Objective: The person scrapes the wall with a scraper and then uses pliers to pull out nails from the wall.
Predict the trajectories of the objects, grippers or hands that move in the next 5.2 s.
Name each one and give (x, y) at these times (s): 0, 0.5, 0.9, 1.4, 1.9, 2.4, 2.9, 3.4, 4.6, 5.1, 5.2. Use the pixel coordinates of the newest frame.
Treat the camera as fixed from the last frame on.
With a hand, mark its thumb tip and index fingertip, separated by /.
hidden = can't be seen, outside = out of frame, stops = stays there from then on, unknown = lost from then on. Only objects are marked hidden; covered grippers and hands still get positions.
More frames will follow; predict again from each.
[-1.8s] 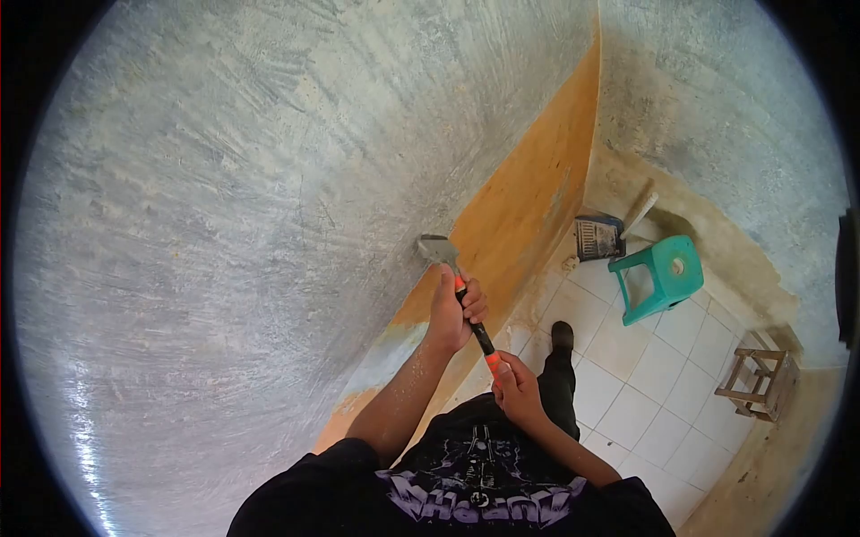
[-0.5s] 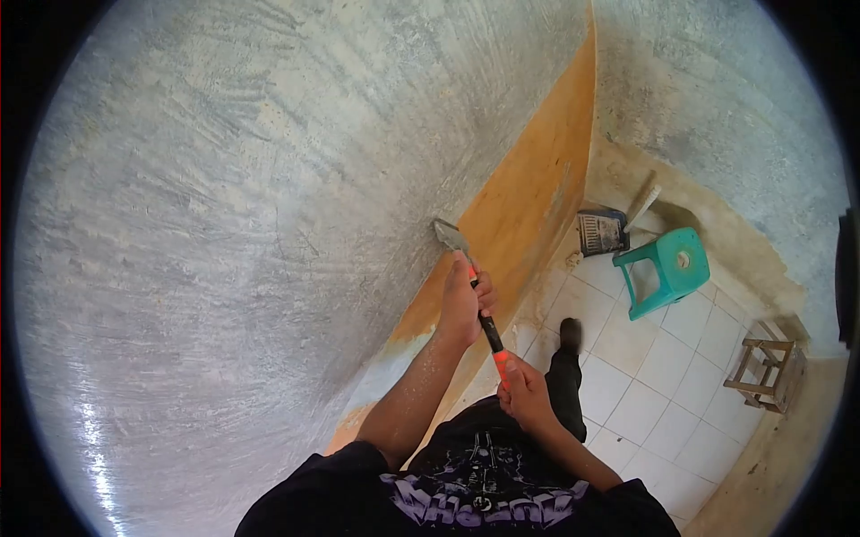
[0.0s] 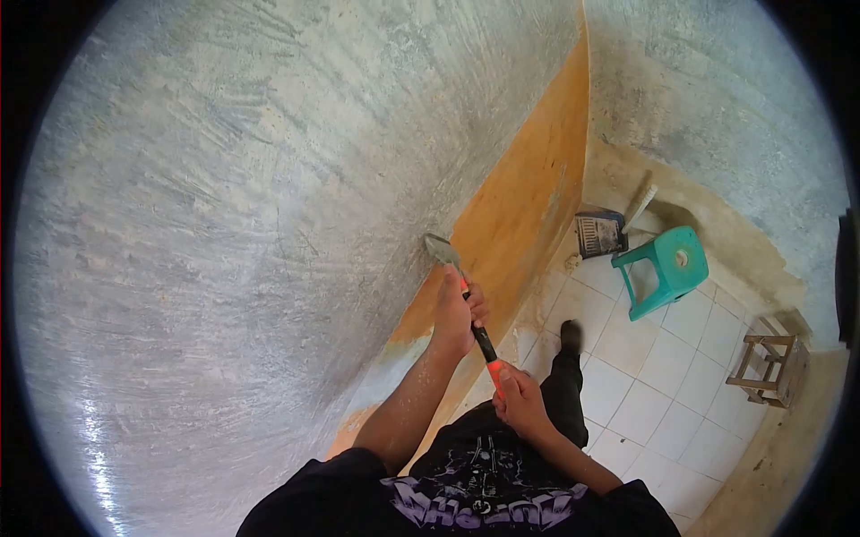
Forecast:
metal scraper with black and orange handle: (473, 317) (480, 307) (484, 303) (488, 305) (505, 275) (490, 305) (489, 296) (511, 251) (481, 306) (490, 294) (488, 300)
left hand: (446, 263)/(469, 279) (456, 251)/(476, 270) (457, 244)/(479, 262) (460, 246)/(479, 264) (479, 216)/(496, 237) (457, 249)/(481, 263) (459, 241)/(483, 257) (488, 194)/(503, 215) (452, 254)/(476, 269) (460, 237)/(485, 255) (460, 242)/(484, 260)
right hand: (504, 367)/(489, 361) (508, 360)/(492, 354) (512, 355)/(494, 350) (516, 354)/(499, 352) (529, 323)/(510, 323) (520, 353)/(504, 349) (515, 347)/(501, 340) (532, 302)/(512, 302) (506, 361)/(499, 347) (514, 349)/(506, 338) (512, 354)/(503, 344)

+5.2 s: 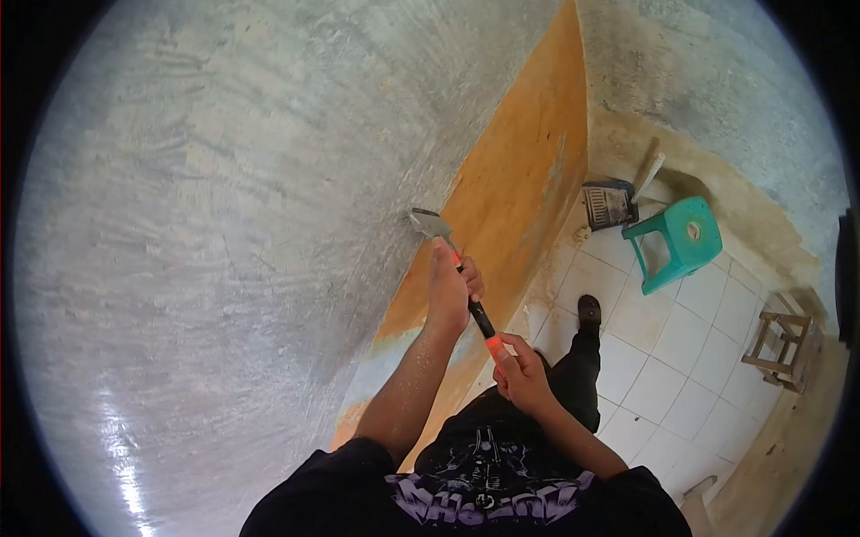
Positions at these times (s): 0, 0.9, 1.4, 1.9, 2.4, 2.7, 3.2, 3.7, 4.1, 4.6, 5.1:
metal scraper with black and orange handle: (470, 294) (486, 262) (492, 248) (492, 251) (497, 243) (494, 243) (504, 262) (489, 280) (495, 275) (499, 263) (507, 243)
left hand: (434, 234)/(463, 251) (453, 203)/(477, 220) (461, 190)/(482, 209) (460, 194)/(483, 211) (461, 184)/(486, 203) (464, 184)/(484, 206) (478, 208)/(495, 220) (481, 217)/(482, 231) (486, 206)/(489, 221) (488, 201)/(490, 215) (497, 176)/(506, 188)
right hand: (499, 350)/(492, 337) (515, 319)/(506, 313) (516, 303)/(503, 298) (519, 310)/(508, 299) (519, 299)/(505, 294) (517, 300)/(502, 298) (538, 319)/(513, 326) (512, 321)/(491, 342) (520, 315)/(499, 338) (523, 304)/(504, 328) (527, 289)/(504, 306)

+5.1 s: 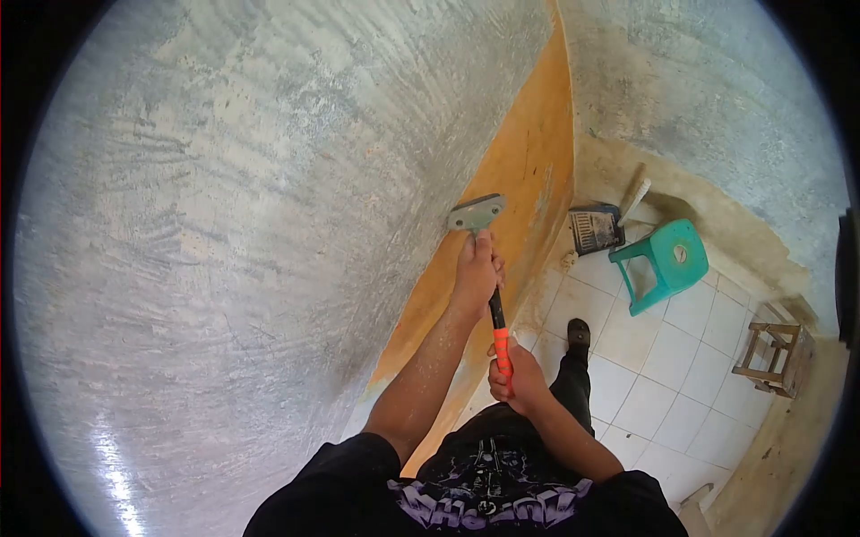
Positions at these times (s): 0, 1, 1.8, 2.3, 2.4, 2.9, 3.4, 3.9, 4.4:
metal scraper with black and orange handle: (493, 295) (481, 289) (487, 292) (490, 281) (493, 275) (495, 273) (499, 266) (499, 264) (511, 236)
left hand: (483, 230)/(492, 240) (448, 239)/(476, 260) unknown
right hand: (513, 337)/(491, 353) (507, 348)/(501, 333) (518, 338)/(509, 331) (520, 336)/(510, 330) (520, 331)/(509, 326) (522, 328)/(512, 323) (526, 321)/(514, 318) (527, 318)/(516, 314) (534, 291)/(521, 291)

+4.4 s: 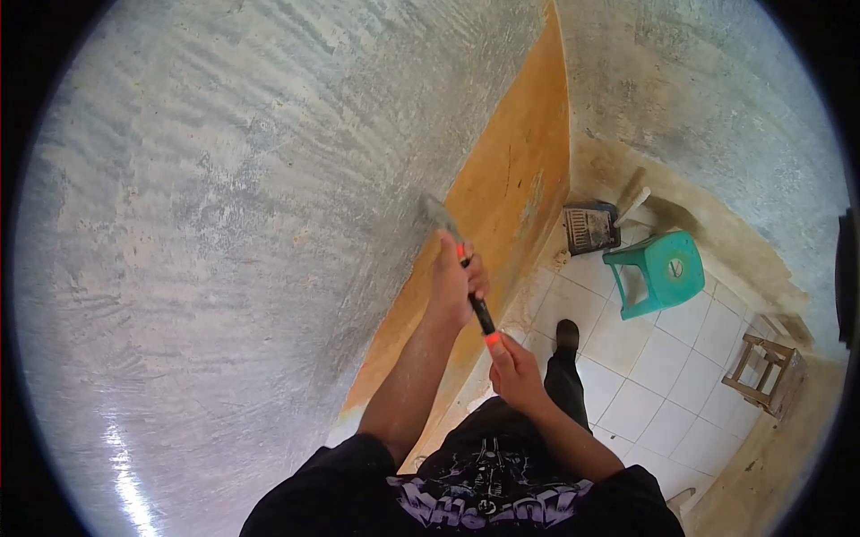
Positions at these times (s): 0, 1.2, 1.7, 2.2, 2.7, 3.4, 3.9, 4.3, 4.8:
metal scraper with black and orange handle: (473, 289) (468, 324) (454, 343) (452, 343) (455, 333) stops
left hand: (438, 230)/(467, 254) (431, 291)/(457, 291) (419, 302)/(440, 310) (420, 301)/(439, 312) (423, 286)/(442, 303) (421, 292)/(446, 298) stops
right hand: (495, 345)/(484, 339) (517, 374)/(513, 355) (485, 387)/(482, 369) (482, 389)/(475, 375) (482, 380)/(473, 367) (496, 378)/(487, 363) (491, 377)/(486, 360) (485, 380)/(477, 366) (484, 376)/(477, 362)

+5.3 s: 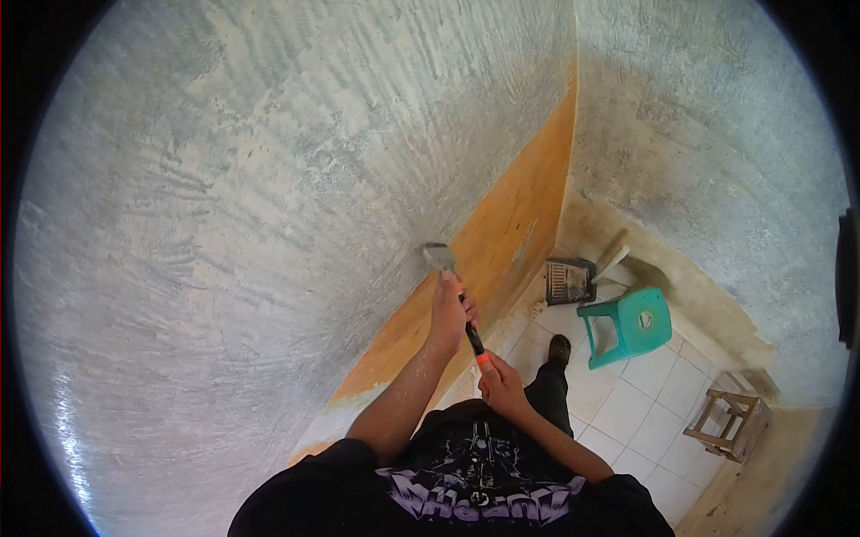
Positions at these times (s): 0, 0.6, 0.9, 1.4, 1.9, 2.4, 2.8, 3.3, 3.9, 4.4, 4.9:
metal scraper with black and orange handle: (466, 320) (478, 306) (472, 315) (464, 325) (462, 328) (462, 327) (464, 322) (463, 325) (468, 318) (494, 278) (534, 214)
left hand: (445, 271)/(461, 283) (457, 256)/(473, 268) (452, 268)/(468, 277) (445, 279)/(461, 289) (442, 284)/(457, 295) (443, 280)/(457, 293) (448, 273)/(461, 284) (448, 277)/(461, 289) (453, 269)/(465, 281) (482, 228)/(492, 242) (525, 168)/(533, 183)
right hand: (485, 363)/(474, 354) (493, 350)/(483, 342) (487, 358)/(479, 350) (479, 367)/(469, 361) (479, 369)/(469, 367) (477, 371)/(466, 365) (476, 363)/(465, 366) (477, 365)/(466, 364) (482, 360)/(468, 359) (507, 320)/(492, 324) (547, 255)/(528, 257)

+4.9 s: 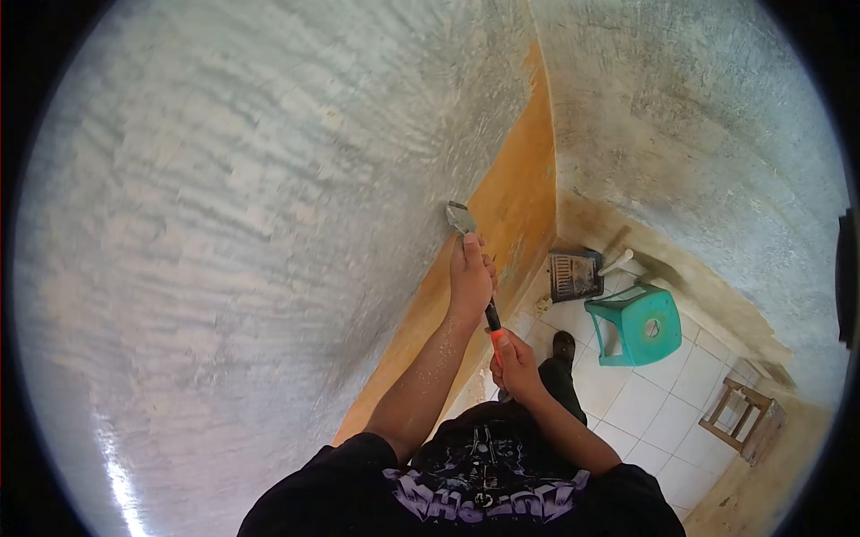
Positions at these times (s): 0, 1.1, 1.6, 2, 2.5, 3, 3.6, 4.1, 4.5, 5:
metal scraper with black and orange handle: (486, 289) (561, 155) (562, 160) (564, 159) (567, 153) (566, 150) (562, 257) (480, 420) (445, 447) (526, 265)
left hand: (468, 235)/(484, 249) (544, 98)/(554, 115) (541, 107)/(551, 121) (544, 105)/(555, 120) (543, 104)/(553, 118) (547, 95)/(557, 112) (539, 202)/(554, 215) (436, 415)/(456, 406) (393, 456)/(416, 448) (489, 261)/(499, 258)
right hand: (504, 336)/(486, 332) (579, 194)/(560, 199) (578, 203)/(561, 208) (581, 201)/(563, 206) (586, 192)/(567, 198) (586, 190)/(563, 196) (578, 295)/(566, 301) (523, 434)/(523, 433) (497, 439)/(505, 444) (580, 264)/(584, 273)

